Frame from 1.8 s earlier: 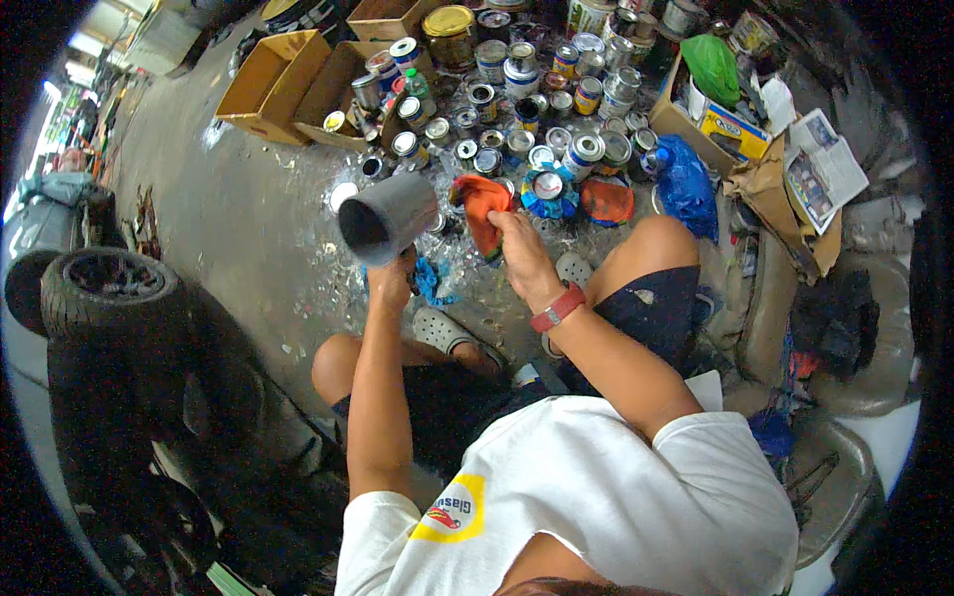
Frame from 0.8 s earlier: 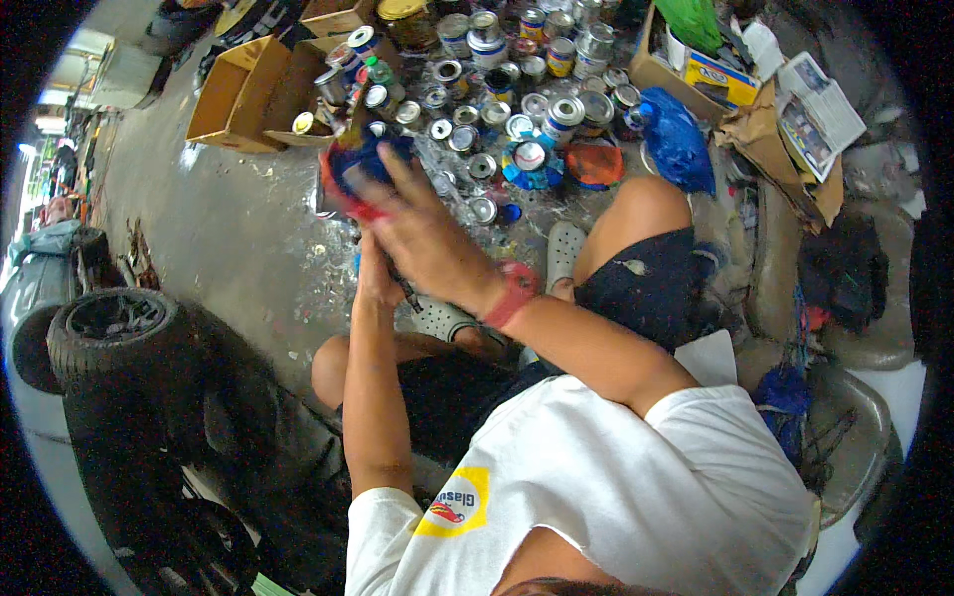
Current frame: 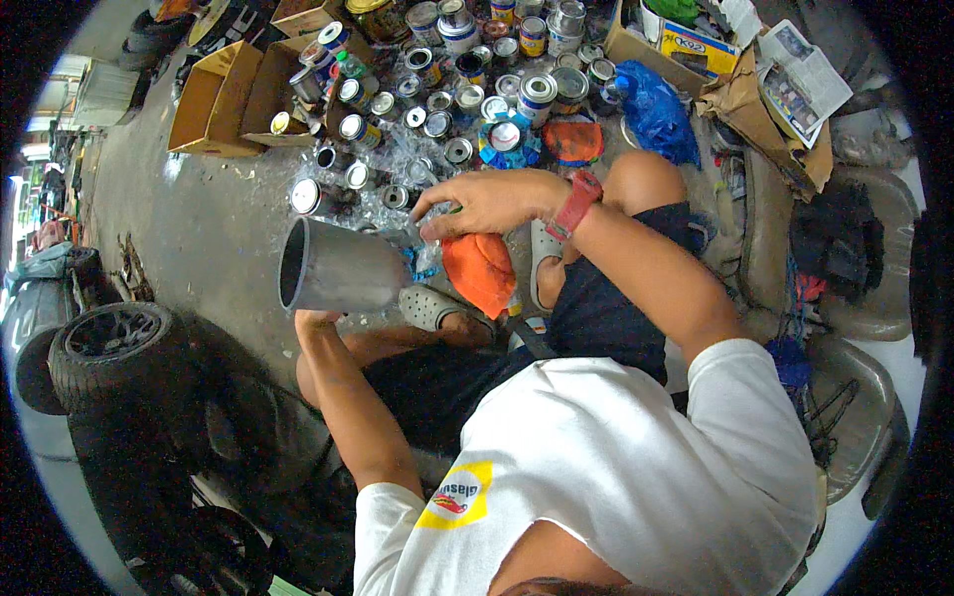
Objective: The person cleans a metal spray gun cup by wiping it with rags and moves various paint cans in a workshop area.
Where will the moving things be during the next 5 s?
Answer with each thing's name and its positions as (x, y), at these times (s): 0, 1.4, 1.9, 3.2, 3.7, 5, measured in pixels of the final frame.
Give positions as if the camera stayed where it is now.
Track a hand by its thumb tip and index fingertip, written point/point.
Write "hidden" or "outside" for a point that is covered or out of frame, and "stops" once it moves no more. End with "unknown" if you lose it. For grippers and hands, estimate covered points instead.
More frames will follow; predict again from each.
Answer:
metal spray gun with cup: (350, 268) (354, 253) (355, 246) (420, 212) (481, 177) (455, 252)
orange and blue round rag: (480, 271) (459, 282) (456, 271) (473, 246) (490, 219) (529, 174)
left hand: (315, 255)/(331, 243) (353, 249)/(375, 241) (360, 243)/(378, 238) (419, 233)/(430, 240) (467, 202)/(464, 216) (457, 268)/(437, 280)
right hand: (428, 239)/(427, 226) (420, 220)/(427, 234) (421, 217)/(429, 227) (452, 216)/(449, 188) (485, 197)/(484, 182) (525, 148)/(538, 156)

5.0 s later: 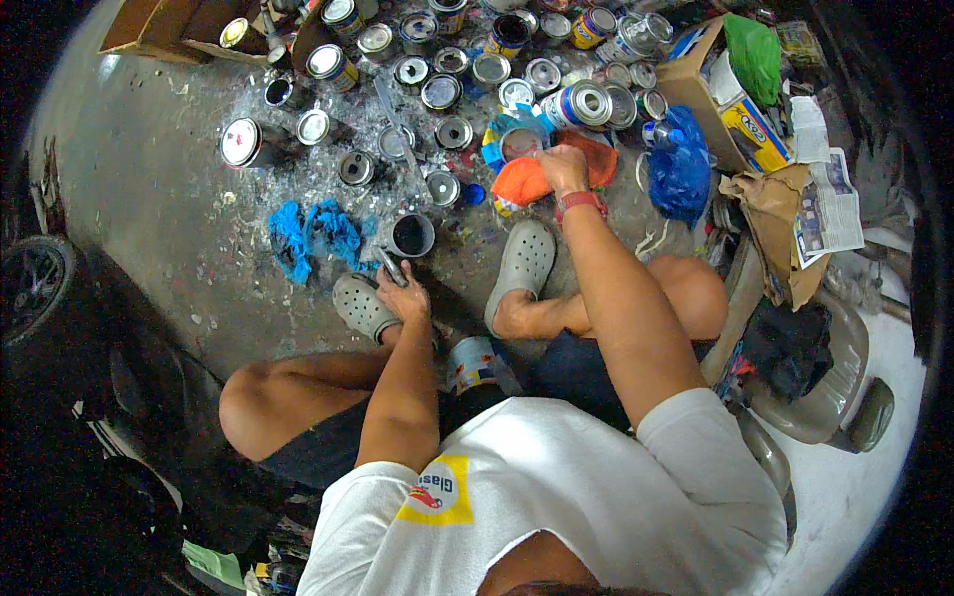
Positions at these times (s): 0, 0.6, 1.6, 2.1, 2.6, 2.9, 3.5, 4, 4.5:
metal spray gun with cup: (407, 240) (409, 280) stops
orange and blue round rag: (523, 180) (463, 267) (493, 325) (443, 317) (429, 317) (435, 345) (397, 327) (415, 330) (440, 299)
round metal cup lid: (520, 145) (417, 224) (376, 278) (415, 293) (405, 278) (411, 296) (390, 297) (393, 295) (409, 280)
left hand: (407, 261)/(379, 267) (349, 217)/(384, 195) (332, 268)/(369, 211) (400, 302)/(411, 227) (385, 287)/(396, 214) (386, 294)/(402, 232) (348, 308)/(390, 233) (364, 293)/(387, 235) (383, 268)/(404, 221)
right hand: (531, 150)/(541, 163) (452, 210)/(464, 202) (527, 294)/(518, 249) (449, 309)/(444, 268) (462, 311)/(449, 296) (456, 342)/(441, 325) (420, 355)/(410, 328) (435, 321)/(426, 288) (463, 297)/(462, 264)

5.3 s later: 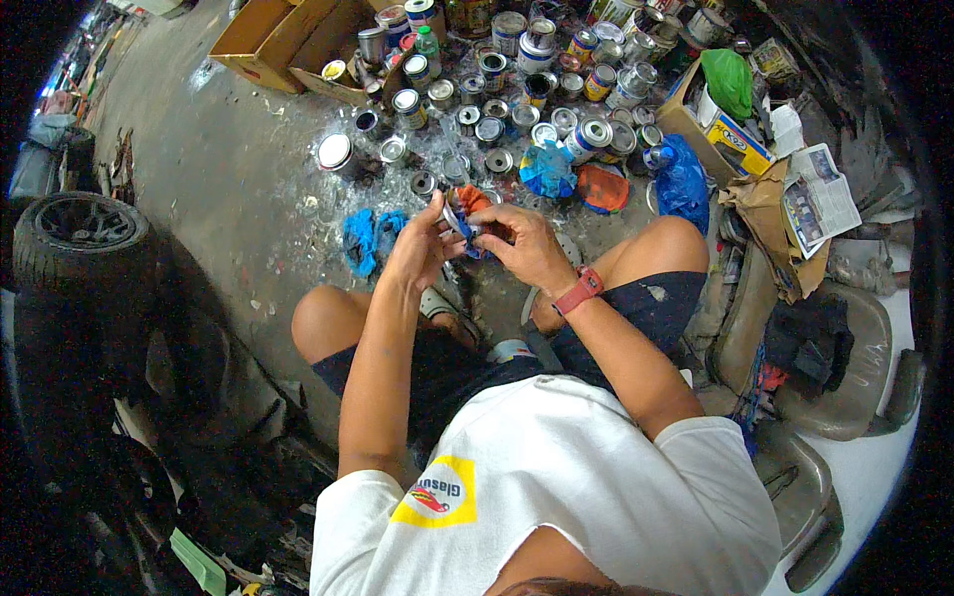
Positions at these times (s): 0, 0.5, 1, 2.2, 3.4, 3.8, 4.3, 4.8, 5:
metal spray gun with cup: (465, 245) (465, 245) (465, 245) (465, 245) (465, 245) (465, 245) (465, 245) (444, 257) (446, 263)
orange and blue round rag: (473, 216) (469, 230) (479, 235) (490, 256) (481, 224) (521, 143) (541, 147) stops
round metal cup lid: (453, 219) (457, 212) (465, 214) (480, 214) (482, 207) (445, 183) (466, 202) (557, 173) (551, 148)
left hand: (436, 194)/(463, 205) (433, 186)/(457, 182) (455, 198)/(463, 189) (464, 205)/(466, 194) (473, 229)/(475, 230) (429, 195)/(434, 197) (461, 227)/(454, 221) (451, 282)/(416, 278) (457, 281)/(420, 278)
right hand: (479, 241)/(480, 224) (469, 223)/(476, 215) (477, 216)/(479, 218) (488, 215)/(481, 222) (485, 203)/(491, 207) (522, 153)/(522, 145) (464, 205)/(460, 199) (530, 164)/(563, 163) (530, 157)/(570, 141)

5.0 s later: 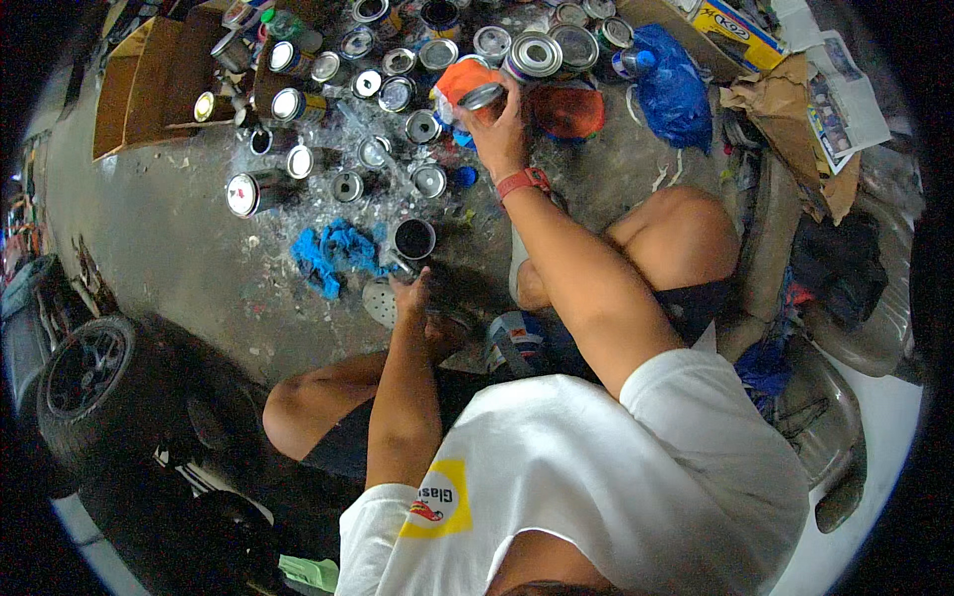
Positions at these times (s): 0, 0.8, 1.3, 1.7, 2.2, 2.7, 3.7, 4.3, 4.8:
metal spray gun with cup: (413, 243) (408, 239) (427, 217) (430, 211) (436, 211) (441, 210) (428, 222) (388, 269) (401, 241)
round metal cup lid: (480, 97) (496, 122) stops
tall blue and white can: (531, 58) (545, 60) (503, 123) (465, 226) (489, 223) (501, 218) (582, 85) (526, 54) (528, 58)
left hand: (429, 265)/(392, 268) (424, 264)/(417, 255) (447, 251)/(433, 240) (449, 247)/(431, 240) (454, 248)/(432, 239) (456, 247)/(435, 239) (443, 255)/(428, 247) (411, 298)/(402, 282) (422, 275)/(413, 264)
right hand: (457, 114)/(505, 74) (517, 68)/(573, 49) (482, 173)/(494, 80) (465, 271)/(432, 202) (472, 264)/(436, 201) (478, 253)/(446, 199) (553, 78)/(619, 47) (501, 66)/(545, 38) (494, 140)/(507, 91)

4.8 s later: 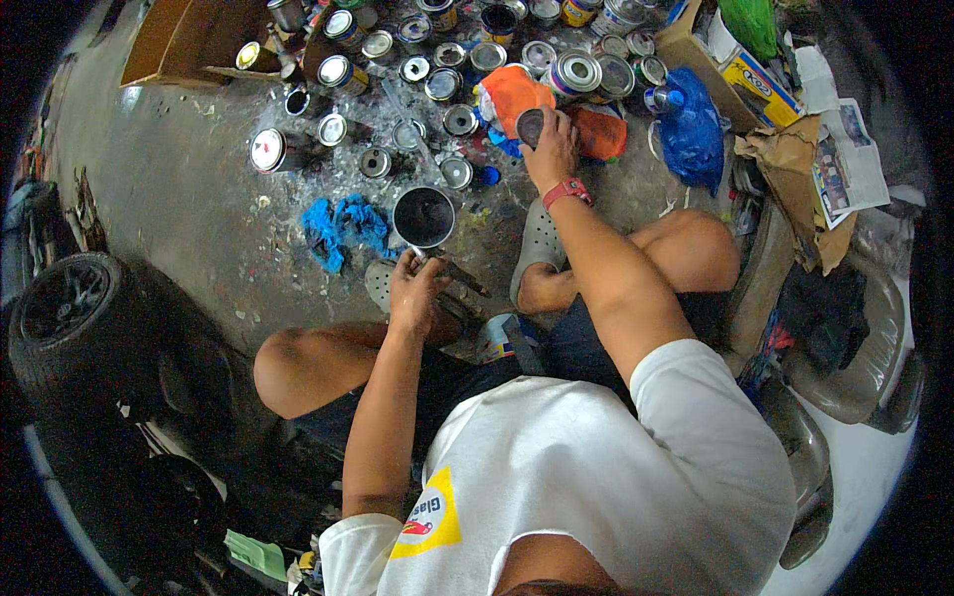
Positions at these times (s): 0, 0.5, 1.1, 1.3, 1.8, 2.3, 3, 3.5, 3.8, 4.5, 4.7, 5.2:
metal spray gun with cup: (423, 222) (433, 197) (451, 209) (457, 208) (457, 211) (295, 150) (217, 96) (215, 81) (201, 126) (221, 114) (241, 95) (241, 95)
round metal cup lid: (532, 128) (455, 186) (456, 231) (466, 226) (458, 217) (279, 138) (207, 84) (198, 78) (179, 133) (204, 106) (227, 87) (227, 87)
left hand: (437, 259)/(429, 248) (434, 247)/(408, 242) (457, 249)/(422, 238) (457, 249)/(428, 238) (461, 252)/(438, 244) (311, 199)/(319, 198) (226, 122)/(234, 128) (222, 100)/(230, 102) (221, 128)/(227, 122) (232, 123)/(226, 127) (225, 105)/(206, 118) (454, 186)/(449, 179)
right hand: (524, 146)/(545, 104) (485, 196)/(443, 126) (483, 237)/(442, 194) (483, 241)/(447, 195) (467, 241)/(442, 190) (427, 107)/(450, 10) (433, 47)/(441, 10) outside/(491, 21) outside (614, 77)/outside outside (531, 115)/(536, 111)

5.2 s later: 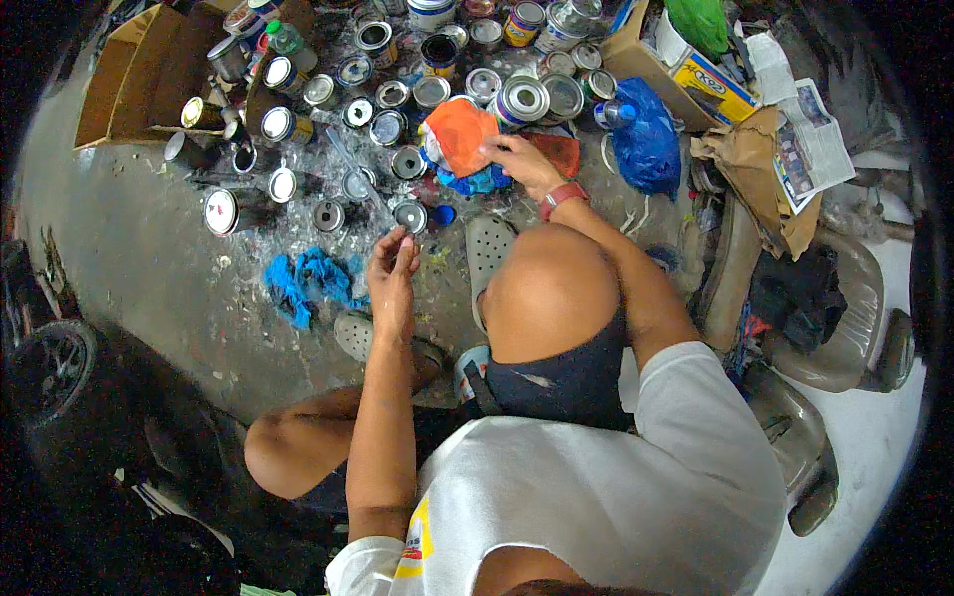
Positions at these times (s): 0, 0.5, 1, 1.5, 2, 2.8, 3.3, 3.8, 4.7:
orange and blue round rag: (461, 136) (398, 153) (378, 169) (419, 154) (408, 152) (363, 158) (350, 173) (361, 180) (363, 185)
tall blue and white can: (517, 104) (517, 104) (532, 105) (494, 141) (501, 144) (543, 106) (514, 103) stops
small blue cap: (443, 216) (443, 216) (443, 216) (443, 216) (443, 216) (443, 216) (443, 216) (466, 180) (520, 103)
left hand: (407, 238)/(402, 229) (392, 165)/(398, 150) (352, 197)/(352, 161) (399, 162)/(413, 138) (381, 154)/(404, 123) (319, 174)/(342, 138) (304, 191)/(324, 155) (311, 201)/(334, 172) (312, 208)/(333, 174)
right hand: (478, 150)/(483, 142) (502, 137)/(532, 111) (509, 127)/(553, 84) (506, 174)/(488, 93) (488, 172)/(448, 103) (527, 108)/(574, 70) (507, 120)/(547, 88) (447, 232)/(431, 226) (516, 113)/(523, 96)

